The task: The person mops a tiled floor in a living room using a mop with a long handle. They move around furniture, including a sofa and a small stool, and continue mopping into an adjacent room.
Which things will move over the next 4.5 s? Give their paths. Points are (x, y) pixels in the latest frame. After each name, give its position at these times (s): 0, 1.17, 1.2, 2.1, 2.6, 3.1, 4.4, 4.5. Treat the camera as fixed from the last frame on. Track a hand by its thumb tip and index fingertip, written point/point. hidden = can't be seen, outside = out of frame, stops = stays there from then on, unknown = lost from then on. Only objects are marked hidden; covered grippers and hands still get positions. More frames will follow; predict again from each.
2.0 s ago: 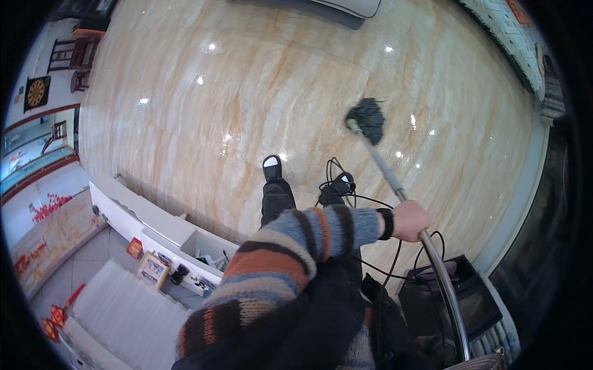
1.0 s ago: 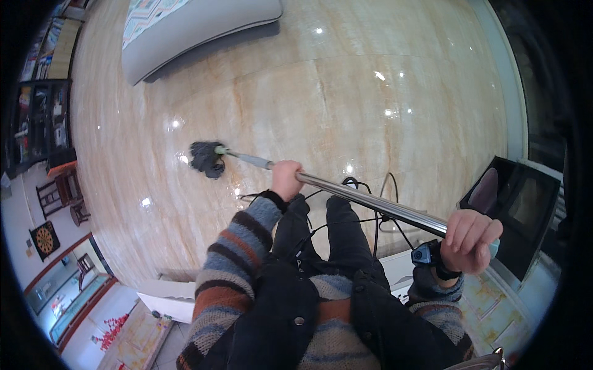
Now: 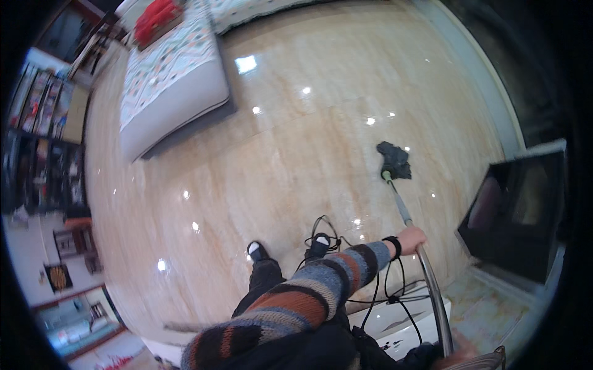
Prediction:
long-handled mop with gray string head: (408, 221) (134, 180) (131, 179) (97, 174) (92, 188) (84, 227) (120, 203) (133, 212)
left hand: (417, 250)/(418, 245) (178, 179)/(177, 177) (172, 177)/(171, 176) (123, 164)/(121, 164) (102, 169)/(101, 171) (106, 222)/(106, 223) (113, 178)/(116, 181) (130, 188)/(133, 191)
right hand: outside (79, 218)/(91, 222) (79, 205)/(91, 212) (75, 140)/(80, 141) (55, 128)/(58, 128) (70, 183)/(72, 182) (36, 160)/(40, 156) (45, 172)/(49, 167)

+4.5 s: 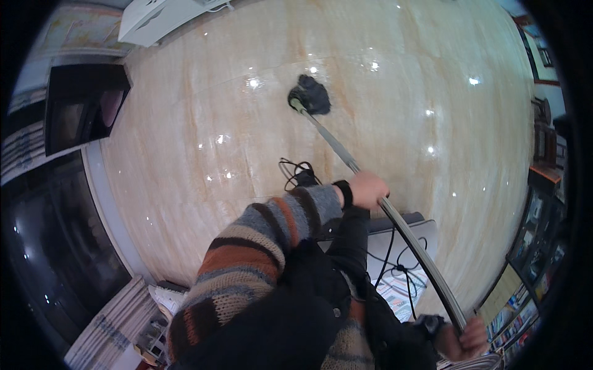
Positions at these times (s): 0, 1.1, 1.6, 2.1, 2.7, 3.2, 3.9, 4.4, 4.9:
long-handled mop with gray string head: (354, 166) (408, 149) (502, 187) (400, 112) (157, 100) (178, 109) (376, 81) (282, 219) (239, 266)
left hand: (378, 203)/(375, 196) (438, 169)/(433, 158) (517, 216)/(515, 208) (443, 141)/(439, 139) (210, 99)/(202, 97) (232, 111)/(222, 102) (436, 70)/(432, 68) (338, 187)/(333, 186) (277, 243)/(268, 242)

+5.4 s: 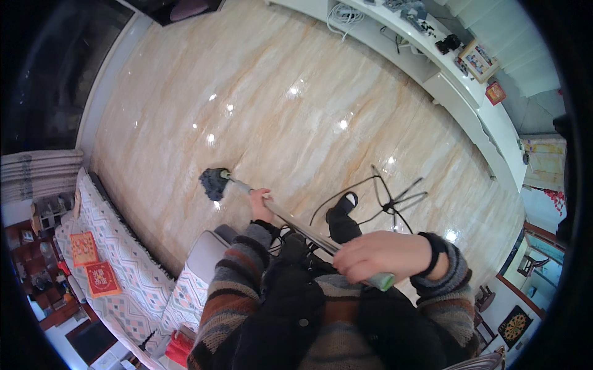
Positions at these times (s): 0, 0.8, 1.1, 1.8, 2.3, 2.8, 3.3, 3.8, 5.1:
long-handled mop with gray string head: (250, 191) (315, 28) outside outside outside outside outside outside outside
left hand: (270, 199)/(267, 193) (332, 67)/(330, 62) (308, 28)/(306, 24) (346, 25)/(344, 25) (291, 6)/(291, 7) outside outside outside outside
right hand: (365, 288)/(357, 279) (401, 88)/(403, 80) (334, 9)/(335, 1) outside outside outside outside outside outside

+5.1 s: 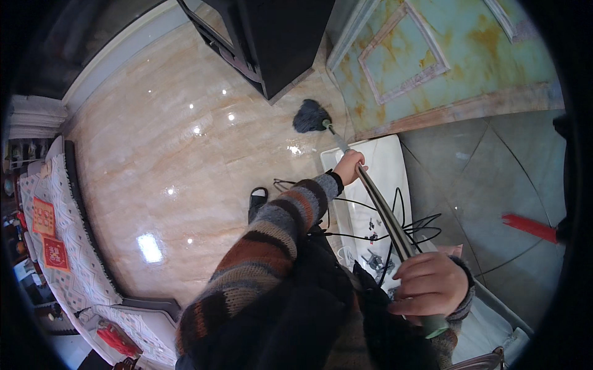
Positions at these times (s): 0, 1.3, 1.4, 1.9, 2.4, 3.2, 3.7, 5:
long-handled mop with gray string head: (345, 148) (152, 154) (143, 157) (166, 156) (177, 119) (192, 102) (233, 234) (136, 64)
left hand: (364, 167)/(361, 163) (194, 169)/(191, 168) (180, 169)/(177, 167) (206, 169)/(197, 166) (213, 138)/(206, 137) (222, 135)/(219, 131) (258, 269)/(259, 264) (154, 87)/(156, 81)
right hand: (403, 314)/(395, 307) (192, 193)/(197, 194) (173, 194)/(171, 193) (211, 251)/(201, 240) (209, 229)/(203, 223) (187, 218)/(190, 219) outside (119, 115)/(116, 110)

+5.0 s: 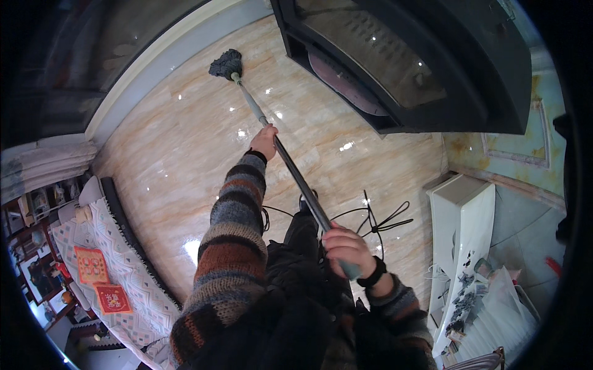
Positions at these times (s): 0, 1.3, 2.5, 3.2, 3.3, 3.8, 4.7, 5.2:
long-handled mop with gray string head: (264, 121) (400, 274) (319, 236) (403, 298) (403, 292) (349, 235) (156, 184) (195, 238)
left hand: (274, 142)/(276, 133) (404, 298)/(408, 297) (343, 226)/(348, 223) (420, 306)/(424, 305) (420, 305)/(423, 304) (378, 261)/(380, 261) (204, 145)/(201, 145) (212, 181)/(209, 180)
right hand: (333, 257)/(334, 256) outside (416, 351)/(420, 352) outside outside (444, 354)/(443, 352) (131, 192)/(143, 169) (99, 217)/(108, 188)

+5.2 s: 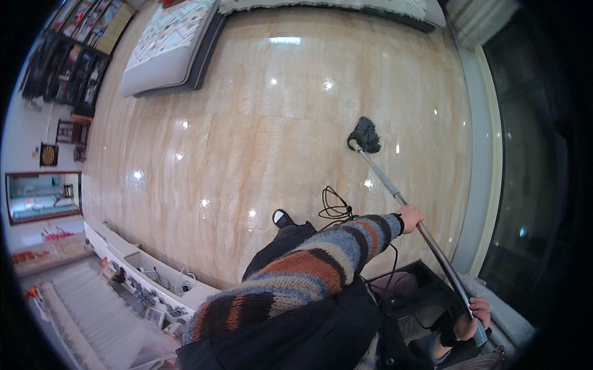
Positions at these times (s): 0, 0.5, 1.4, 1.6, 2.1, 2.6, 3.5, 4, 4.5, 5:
long-handled mop with gray string head: (398, 196) (257, 161) (133, 144) (121, 152) (104, 160) (89, 164) (72, 174) (80, 169) (80, 174) (77, 175)
left hand: (413, 224)/(416, 222) (306, 178)/(309, 175) (168, 130)/(166, 128) (150, 136)/(147, 136) (126, 143)/(125, 143) (106, 153)/(106, 153) (85, 180)/(82, 178) (90, 163)/(89, 159) (92, 170)/(92, 168) (85, 175)/(86, 174)
right hand: (474, 321)/(474, 315) (360, 248)/(368, 245) (132, 103)/(136, 102) (114, 118)/(117, 117) (88, 133)/(91, 131) (79, 146)/(79, 144) (75, 163)/(77, 162) (68, 157)/(70, 155) (40, 172)/(43, 171) (41, 173)/(43, 174)

